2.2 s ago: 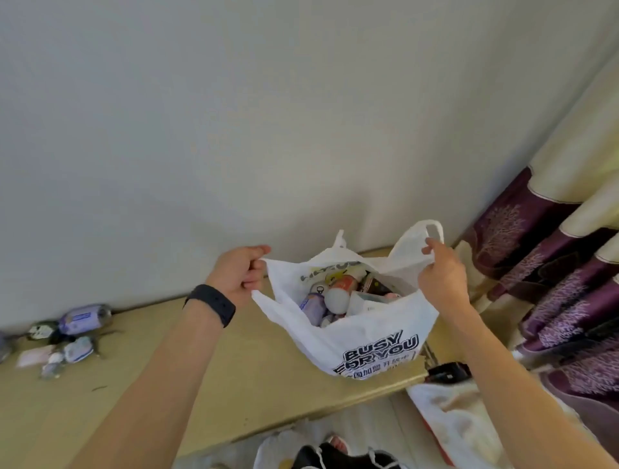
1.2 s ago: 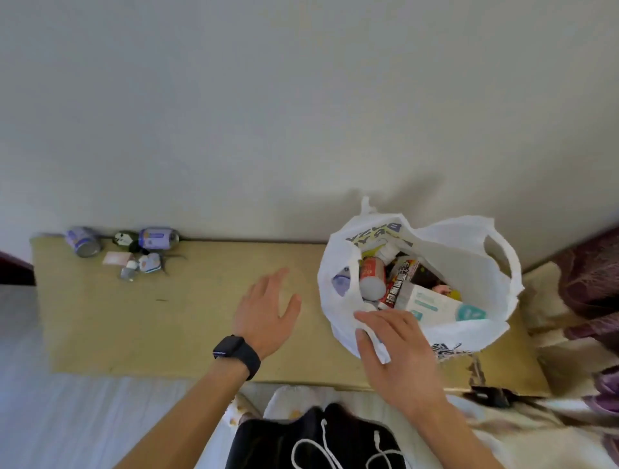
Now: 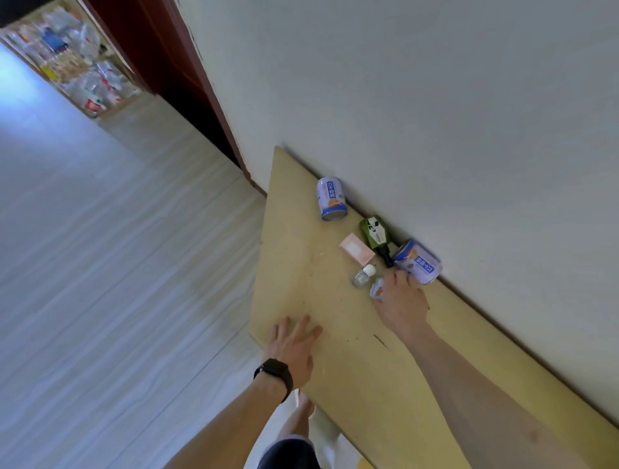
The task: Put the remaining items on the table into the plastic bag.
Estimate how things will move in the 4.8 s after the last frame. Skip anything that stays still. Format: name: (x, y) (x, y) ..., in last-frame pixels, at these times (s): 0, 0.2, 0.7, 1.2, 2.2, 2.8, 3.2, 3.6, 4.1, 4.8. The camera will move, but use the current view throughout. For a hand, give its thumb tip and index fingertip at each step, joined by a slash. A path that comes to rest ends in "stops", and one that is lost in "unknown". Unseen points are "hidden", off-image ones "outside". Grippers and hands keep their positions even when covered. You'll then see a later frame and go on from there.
small blue and white box: (377, 288) (370, 324) (418, 395) outside hidden hidden hidden hidden hidden hidden
small clear bottle with white cap: (364, 277) (364, 277) (363, 295) (417, 389) outside outside stops
left hand: (307, 354)/(319, 321) (336, 313)/(337, 287) (359, 307)/(363, 302) (428, 409)/(419, 384) outside outside outside outside (340, 420)/(349, 378) (351, 260)/(371, 242)
right hand: (377, 295)/(387, 281) (368, 351)/(379, 332) (406, 399)/(424, 387) outside outside outside outside outside (408, 422)/(432, 401) (402, 386)/(405, 392)

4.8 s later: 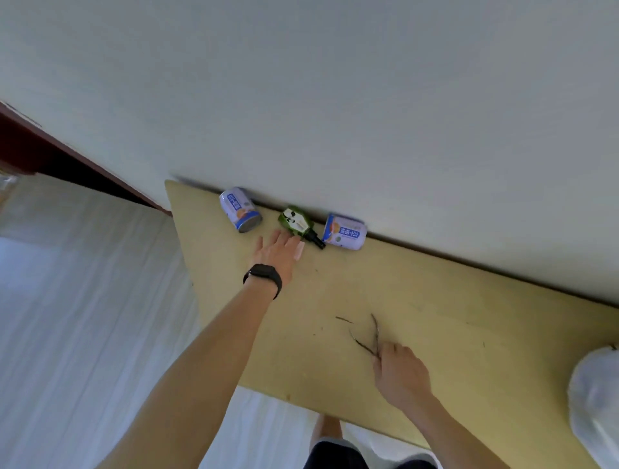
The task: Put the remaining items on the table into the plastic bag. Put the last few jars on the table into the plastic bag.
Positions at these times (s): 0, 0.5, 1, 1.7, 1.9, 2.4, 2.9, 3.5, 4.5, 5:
white printed plastic bag: (596, 406) (596, 406) (596, 406) (596, 406) (596, 406) outside outside stops
metal cuticle nippers: (368, 340) (437, 350) outside hidden hidden hidden hidden hidden hidden hidden
small pink box: (298, 250) (333, 317) outside outside outside outside stops
green bottle with black cap: (299, 224) (299, 224) (299, 224) (299, 224) (299, 224) (299, 224) (299, 224) (299, 224) (294, 233) (351, 336)
lavender and blue drink can: (345, 232) (345, 232) (345, 232) (345, 232) (345, 232) (345, 232) (345, 232) (345, 232) (396, 313) (434, 392)
left hand: (283, 260)/(294, 233) (346, 329)/(336, 315) outside outside outside outside (575, 438)/(555, 390) (294, 375)/(287, 336) (312, 252)/(309, 245) (372, 351)/(373, 338)
right hand: (376, 352)/(382, 355) (445, 376)/(435, 382) outside outside outside outside outside (362, 302)/(355, 264) (386, 322)/(403, 289) (429, 393)/(446, 359)

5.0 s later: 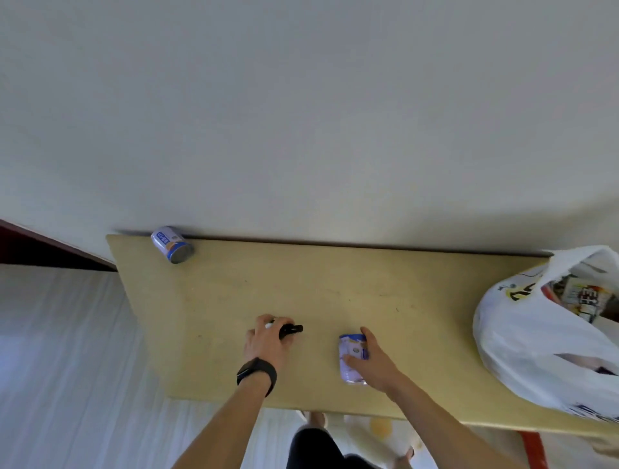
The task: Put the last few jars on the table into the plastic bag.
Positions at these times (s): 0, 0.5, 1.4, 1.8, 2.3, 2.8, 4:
white printed plastic bag: (549, 334) (549, 334) (519, 319) (542, 318) (532, 326) stops
green bottle with black cap: (280, 329) (454, 311) (613, 307) stops
lavender and blue drink can: (354, 358) outside outside (612, 360) (603, 353) stops
left hand: (293, 334)/(293, 324) (482, 312)/(483, 306) (615, 441)/(563, 379) (562, 387)/(542, 375) (564, 379)/(557, 359) (532, 384)/(502, 331) (172, 232)/(150, 227)
right hand: (344, 357)/(362, 328) outside/(571, 465) outside (610, 361)/(592, 332) outside outside/(618, 429) (269, 324)/(260, 289)

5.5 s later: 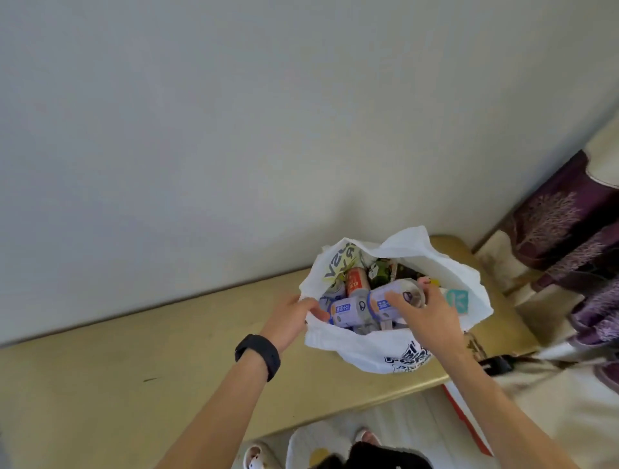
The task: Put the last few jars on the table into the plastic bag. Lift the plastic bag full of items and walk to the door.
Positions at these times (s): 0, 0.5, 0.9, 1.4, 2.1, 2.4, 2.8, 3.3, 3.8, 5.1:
white printed plastic bag: (392, 305) (397, 305) (389, 307) (374, 304) (336, 320) (335, 291) (333, 309) (346, 322) (346, 330) outside
lavender and blue drink can: (396, 299) (362, 283) (362, 283) (362, 283) (362, 283) (362, 283) (362, 283) (362, 283) hidden hidden
left hand: (320, 306)/(325, 315) (337, 299)/(337, 311) (343, 291)/(348, 304) (310, 263)/(314, 273) (254, 291)/(247, 305) (267, 196)/(251, 213) (258, 234)/(255, 245) (263, 320)/(277, 337) (193, 330)/(183, 380) outside
right hand: (389, 294)/(410, 294) (386, 298)/(384, 288) (424, 285)/(452, 244) (398, 245)/(399, 253) (442, 267)/(463, 289) (425, 186)/(446, 205) (412, 231)/(444, 248) (416, 338)/(415, 341) (430, 333)/(430, 365) outside

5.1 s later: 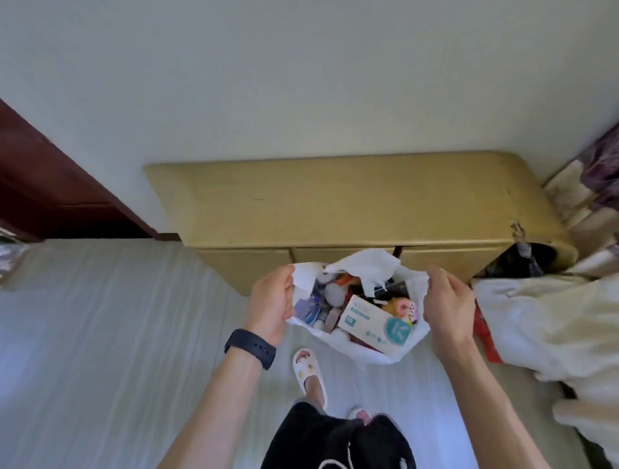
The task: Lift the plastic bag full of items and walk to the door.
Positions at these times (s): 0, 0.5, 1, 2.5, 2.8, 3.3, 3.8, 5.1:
white printed plastic bag: (360, 309) outside outside outside outside outside outside outside
left hand: (290, 272)/(279, 286) outside outside outside outside outside outside outside
right hand: (432, 271)/(440, 295) (296, 429)/(311, 448) outside outside outside outside outside outside

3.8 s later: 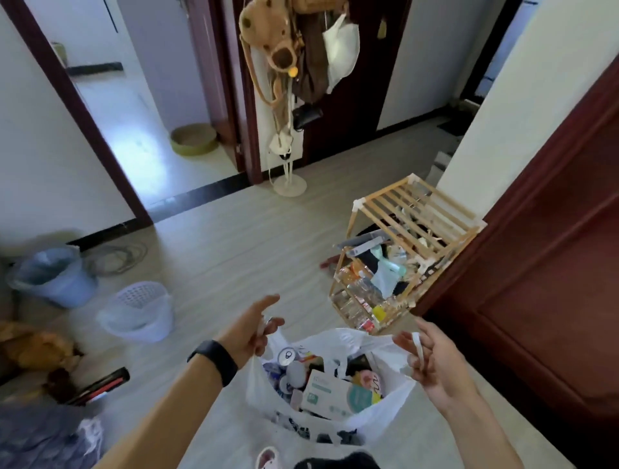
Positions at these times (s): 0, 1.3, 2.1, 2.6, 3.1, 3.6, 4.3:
white printed plastic bag: (329, 387) (435, 107) (441, 142) (442, 164) (428, 182) stops
left hand: (276, 298)/(280, 307) (495, 5)/(485, 31) (456, 93)/(453, 99) (441, 143)/(452, 114) (443, 128)/(441, 145) (459, 124)/(452, 134) (428, 178)/(441, 161)
right hand: (410, 318)/(398, 331) (556, 36)/(535, 56) (525, 130)/(511, 134) (472, 164)/(532, 174) (506, 171)/(493, 180) (503, 146)/(491, 155) (461, 178)/(471, 194)

